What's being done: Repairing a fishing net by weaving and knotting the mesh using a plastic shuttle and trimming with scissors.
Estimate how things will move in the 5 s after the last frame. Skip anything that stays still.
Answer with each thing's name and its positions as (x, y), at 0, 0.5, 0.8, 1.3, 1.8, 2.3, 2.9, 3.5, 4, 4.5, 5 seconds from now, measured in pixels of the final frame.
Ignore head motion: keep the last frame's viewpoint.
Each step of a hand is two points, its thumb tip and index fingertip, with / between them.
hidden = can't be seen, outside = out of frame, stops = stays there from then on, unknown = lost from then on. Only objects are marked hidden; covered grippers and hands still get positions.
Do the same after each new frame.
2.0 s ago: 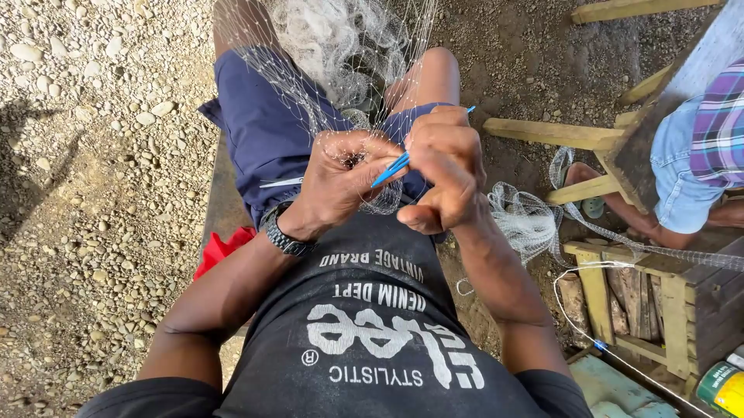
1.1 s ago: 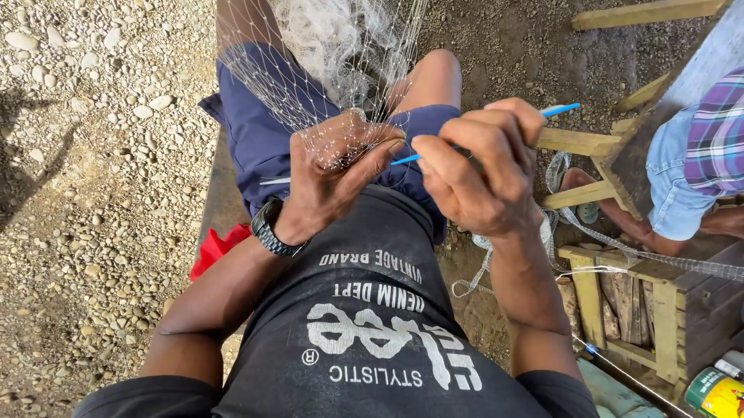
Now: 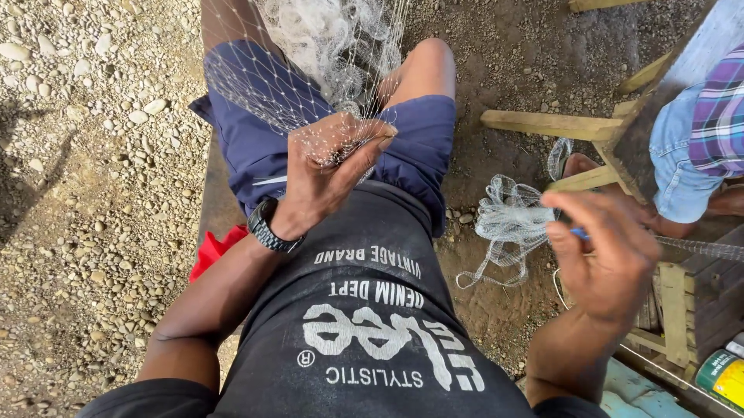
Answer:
blue plastic netting shuttle: (578, 231) (485, 258) (460, 261) (512, 240) (487, 240) (484, 237) (491, 206) (414, 128) (408, 177) (642, 287) (513, 233)
white mesh fishing net: (325, 74) (356, 79) (368, 77) (359, 66) (351, 69) (360, 66) (353, 66) (345, 73) (354, 73) (344, 79) (346, 78)
left hand: (296, 136)/(379, 144) (413, 156)/(416, 156) (421, 161)/(424, 160) (396, 130)/(401, 113) (386, 132)/(389, 119) (399, 128)/(400, 115) (394, 126)/(391, 118) (397, 147)/(392, 140) (399, 164)/(399, 146) (398, 155)/(406, 148) (391, 151)/(397, 142)
right hand: (553, 221)/(553, 197) (472, 250)/(461, 240) (448, 255)/(439, 247) (493, 219)/(484, 203) (469, 223)/(458, 210) (467, 220)/(455, 208) (490, 206)/(473, 172) (417, 130)/(419, 119) (392, 172)/(383, 149) (691, 341)/(655, 296) (493, 238)/(488, 217)

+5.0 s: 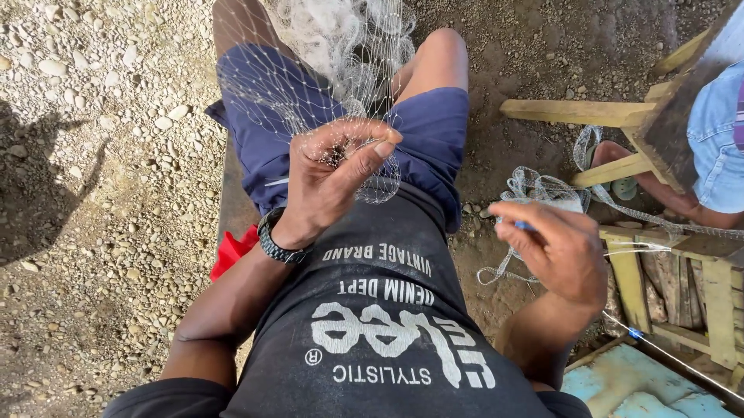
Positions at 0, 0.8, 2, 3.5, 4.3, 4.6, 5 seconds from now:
blue plastic netting shuttle: (522, 226) (479, 163) (489, 186) (584, 174) (540, 246) (510, 243) (485, 243)
white mesh fishing net: (337, 74) (346, 77) (355, 85) (355, 86) (357, 83) (362, 81) (364, 78)
left hand: (386, 146)/(392, 137) (361, 167)/(383, 147) (409, 161)/(416, 147) (399, 167)/(407, 153) (403, 161)/(411, 149) (413, 158)/(422, 150) (411, 162)/(420, 155)
right hand: (501, 232)/(496, 210) (493, 168)/(425, 112) (507, 195)/(466, 183) (539, 170)/(552, 146) (515, 233)/(501, 224) (491, 238)/(476, 230) (470, 241)/(457, 232)

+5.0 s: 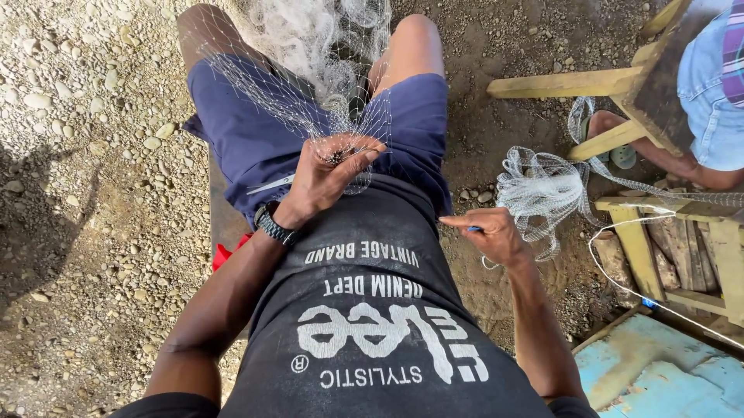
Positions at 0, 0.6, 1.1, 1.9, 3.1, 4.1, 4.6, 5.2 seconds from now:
blue plastic netting shuttle: (474, 229) (453, 263) (355, 245) (453, 88) (486, 205) (471, 251) (480, 233) (301, 282)
white mesh fishing net: (321, 77) (314, 78) (315, 80) (296, 85) (298, 84) (312, 83) stops
left hand: (380, 156)/(389, 147) (365, 172)/(379, 150) (333, 159)/(370, 149) (371, 162)/(379, 155) (368, 158)/(368, 143) (382, 158)/(386, 150) (372, 166)/(372, 136) (367, 176)/(371, 156)
right hand: (459, 228)/(444, 220) (439, 254)/(416, 250) (325, 287)/(303, 242) (410, 101)/(405, 122) (468, 200)/(471, 172) (461, 245)/(446, 236) (463, 226)/(449, 211) (306, 275)/(278, 235)

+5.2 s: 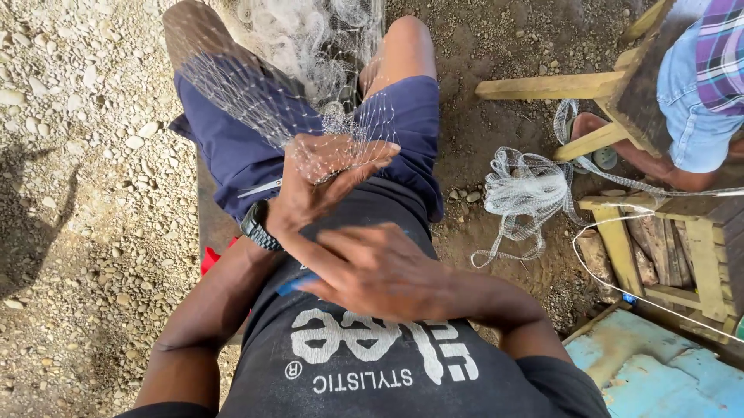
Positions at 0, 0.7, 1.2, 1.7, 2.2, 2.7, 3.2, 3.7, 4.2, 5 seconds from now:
blue plastic netting shuttle: (298, 283) (405, 241) (486, 187) (350, 293) (421, 79) (366, 145) (349, 165) (404, 206) (356, 203) (425, 118)
white mesh fishing net: (309, 77) (288, 75) (264, 53) (306, 61) (282, 70) (282, 78) (276, 81) (252, 78) (282, 69) (272, 75)
left hand: (364, 174)/(368, 154) (352, 152)/(355, 142) (302, 108)/(305, 102) (365, 132)/(364, 112) (350, 157)/(353, 147) (357, 170)/(360, 167) (356, 163)/(359, 147) (321, 153)/(332, 141) (263, 148)/(342, 135) (329, 132)/(337, 120)
right hand: (302, 277)/(273, 236) (413, 260)/(361, 196) (461, 181)/(461, 155) (344, 282)/(319, 257) (423, 83)/(422, 42) (371, 154)/(377, 126) (334, 187)/(328, 176) (390, 190)/(403, 163) (371, 197)/(349, 157) (420, 120)/(397, 98)

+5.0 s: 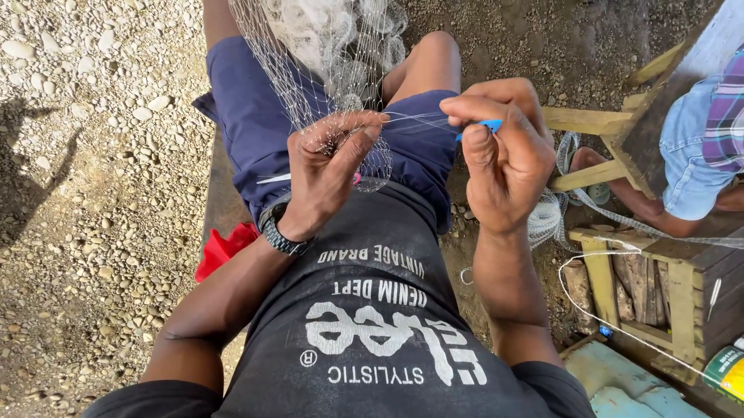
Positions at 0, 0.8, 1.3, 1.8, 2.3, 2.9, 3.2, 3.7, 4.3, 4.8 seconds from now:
blue plastic netting shuttle: (482, 128) (520, 127) (554, 190) (464, 249) (443, 251) (481, 230) (487, 224) (458, 215) (457, 214) (486, 168)
white mesh fishing net: (330, 65) (335, 64) (328, 59) (380, 69) (381, 71) (357, 58) (368, 48) (386, 32) (376, 39) (373, 47)
left hand: (375, 128)/(383, 118) (367, 134)/(384, 114) (366, 120)/(382, 107) (423, 155)/(439, 151) (422, 163)/(432, 163) (404, 134)/(408, 121) (410, 132)/(412, 120) (402, 91)/(410, 82) (413, 103)/(413, 89) (416, 125)/(412, 113)
right hand: (481, 129)/(454, 105) (502, 116)/(507, 114) (523, 182)/(523, 167) (456, 243)/(445, 231) (433, 244)/(428, 232) (466, 210)/(456, 197) (464, 209)/(457, 189) (439, 211)/(433, 187) (438, 203)/(428, 190) (500, 173)/(480, 147)

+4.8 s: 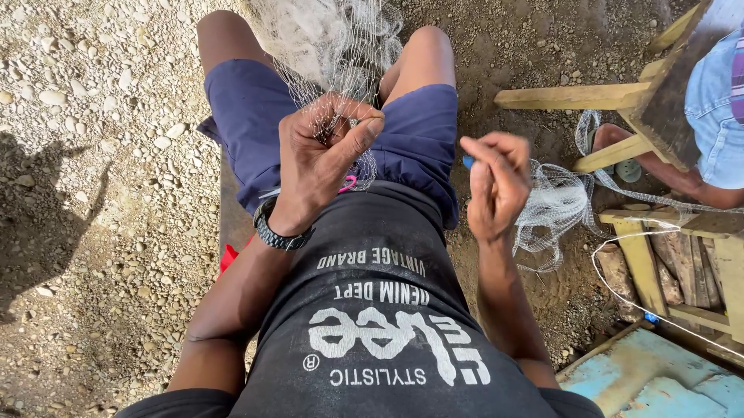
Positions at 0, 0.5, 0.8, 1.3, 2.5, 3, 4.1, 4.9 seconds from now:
blue plastic netting shuttle: (470, 161) (405, 129) (382, 157) (370, 151) (468, 206) (440, 190) (401, 115) (469, 168)
white mesh fishing net: (332, 58) (333, 66) (324, 57) (307, 62) (300, 67) (297, 61) (313, 78) (322, 82)
left hand: (387, 127)/(382, 116) (385, 146)/(380, 145) (345, 119)/(371, 119) (333, 119)/(354, 104) (355, 141)/(356, 130) (320, 113)/(328, 101) (340, 156)/(354, 168) (379, 153)/(381, 142)
right hand: (484, 165)/(462, 141) (410, 140)/(416, 113) (375, 162)/(366, 144) (384, 176)/(363, 155) (458, 199)/(439, 187) (422, 185)/(410, 178) (413, 115)/(411, 90) (489, 174)/(455, 155)

